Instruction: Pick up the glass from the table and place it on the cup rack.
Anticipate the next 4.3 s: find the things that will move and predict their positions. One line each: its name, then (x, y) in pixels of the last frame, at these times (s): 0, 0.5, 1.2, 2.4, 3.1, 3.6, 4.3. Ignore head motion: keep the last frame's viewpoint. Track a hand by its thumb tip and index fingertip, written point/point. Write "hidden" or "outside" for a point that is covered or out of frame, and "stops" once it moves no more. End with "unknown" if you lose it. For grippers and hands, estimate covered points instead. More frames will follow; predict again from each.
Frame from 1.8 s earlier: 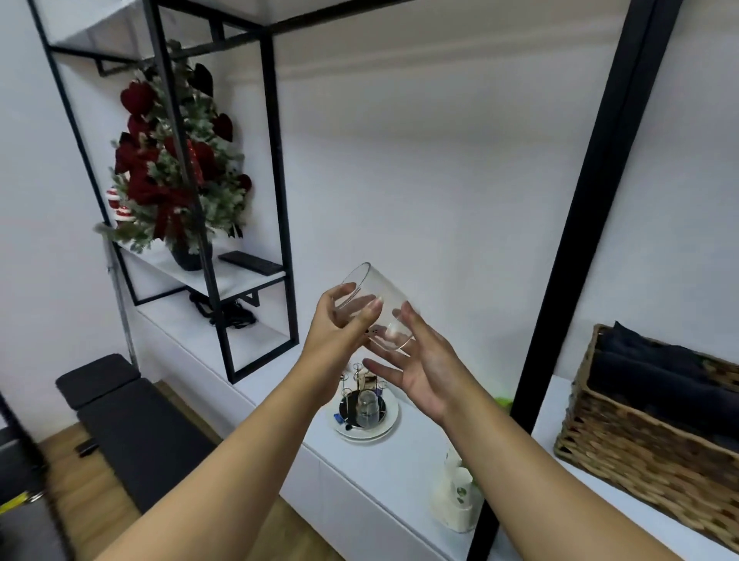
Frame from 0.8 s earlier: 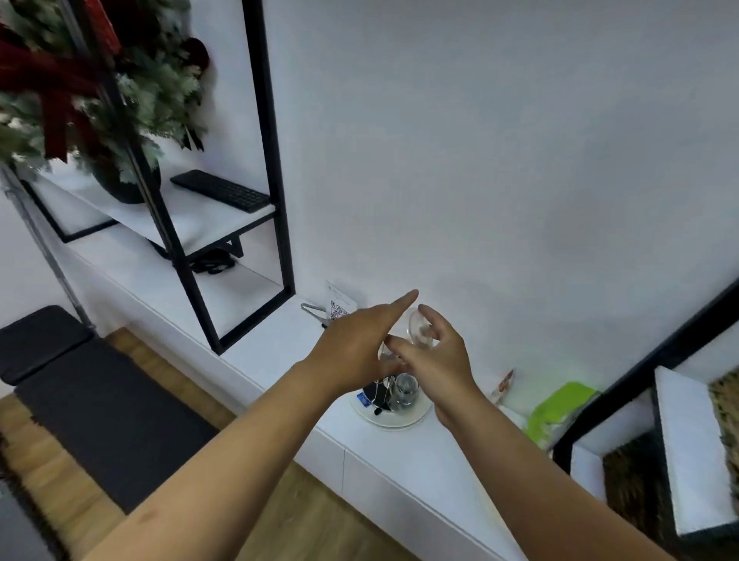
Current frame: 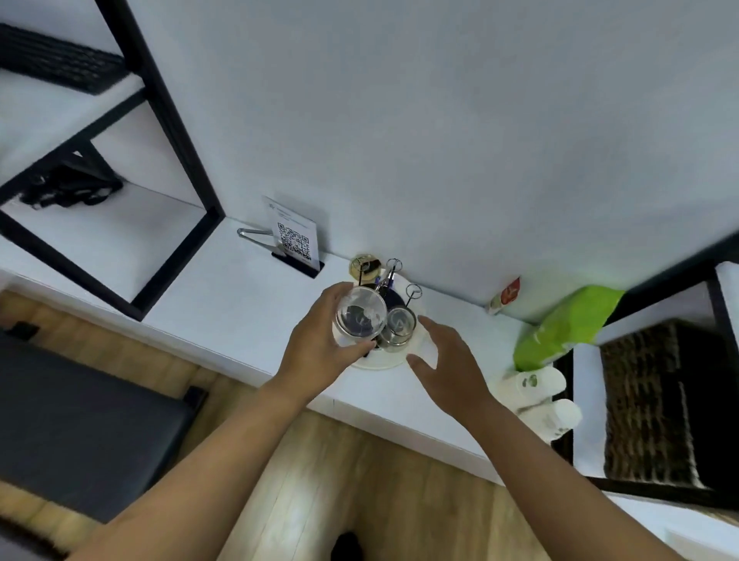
clear drinking glass: (360, 315) (359, 314) (365, 320) (360, 330) stops
left hand: (374, 347)/(352, 289) (374, 339)/(352, 292) (376, 345)/(364, 300) (376, 360)/(347, 303) (350, 373)/(311, 304) (533, 479)/(428, 349) unknown
right hand: (410, 358)/(419, 319) (391, 334)/(404, 301) (391, 334)/(395, 306) (388, 346)/(387, 306) (361, 351)/(378, 295) (551, 445)/(542, 304) unknown

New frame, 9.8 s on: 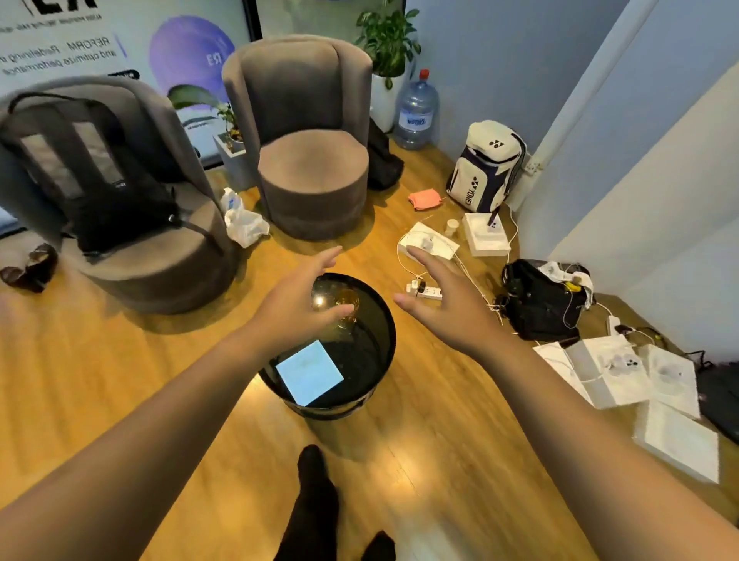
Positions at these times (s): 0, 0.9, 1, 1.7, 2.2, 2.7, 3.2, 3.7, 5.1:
amber glass with brown band: (345, 309) (345, 309) (345, 309) (345, 309) (335, 297) (314, 262) (256, 235) outside hidden
left hand: (355, 307)/(339, 246) (358, 301)/(345, 265) (358, 304)/(346, 271) (357, 313)/(343, 282) (343, 300)/(328, 276) (323, 265)/(303, 237) (278, 232)/(247, 204) outside unknown
right hand: (393, 292)/(407, 243) (359, 302)/(372, 277) (361, 308)/(374, 283) (363, 321)/(376, 296) (351, 314)/(363, 290) (314, 284)/(328, 249) (236, 267)/(250, 209) outside unknown

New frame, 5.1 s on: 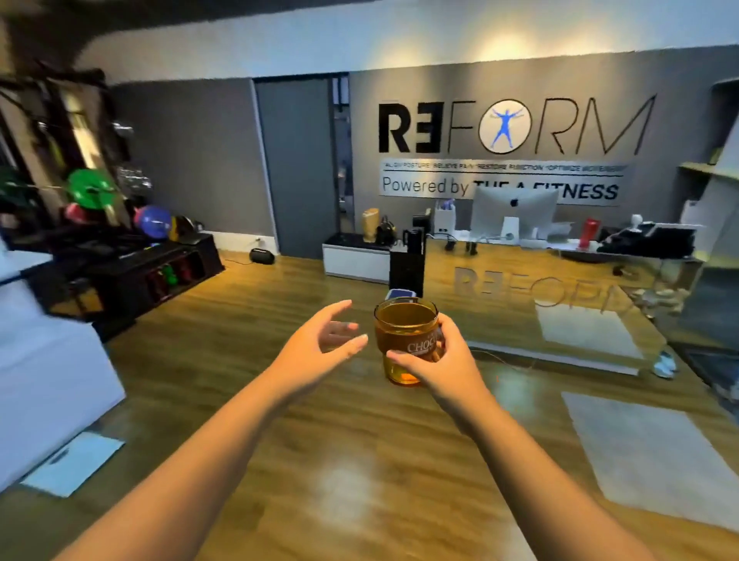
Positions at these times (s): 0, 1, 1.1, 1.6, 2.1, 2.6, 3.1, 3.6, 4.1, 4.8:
amber glass with brown band: (406, 340) outside outside outside outside outside outside outside outside outside
left hand: (363, 337)/(349, 299) outside outside outside outside outside outside outside outside outside
right hand: (381, 354)/(409, 311) outside outside outside outside outside outside outside outside outside

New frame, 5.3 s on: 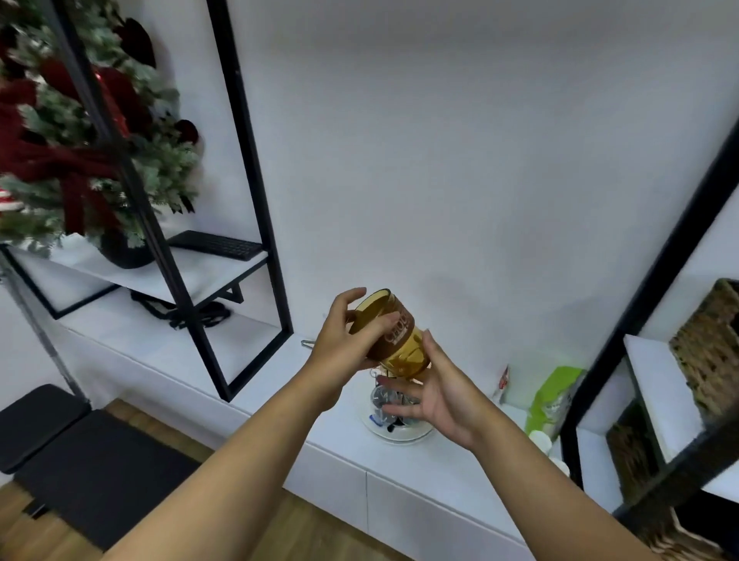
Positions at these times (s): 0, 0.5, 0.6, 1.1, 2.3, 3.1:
amber glass with brown band: (391, 335) (393, 325) (385, 327) (377, 337) (368, 362) (372, 379)
left hand: (397, 317)/(373, 289) (378, 331)/(368, 301) (375, 343)/(366, 306) (373, 358)/(381, 320) (373, 376)/(374, 350) (375, 394)/(377, 368)
right hand: (420, 335)/(399, 337) (401, 324)/(402, 321) (394, 326)/(401, 319) (360, 345)/(385, 316) (377, 404)/(399, 382) (376, 403)/(397, 388)

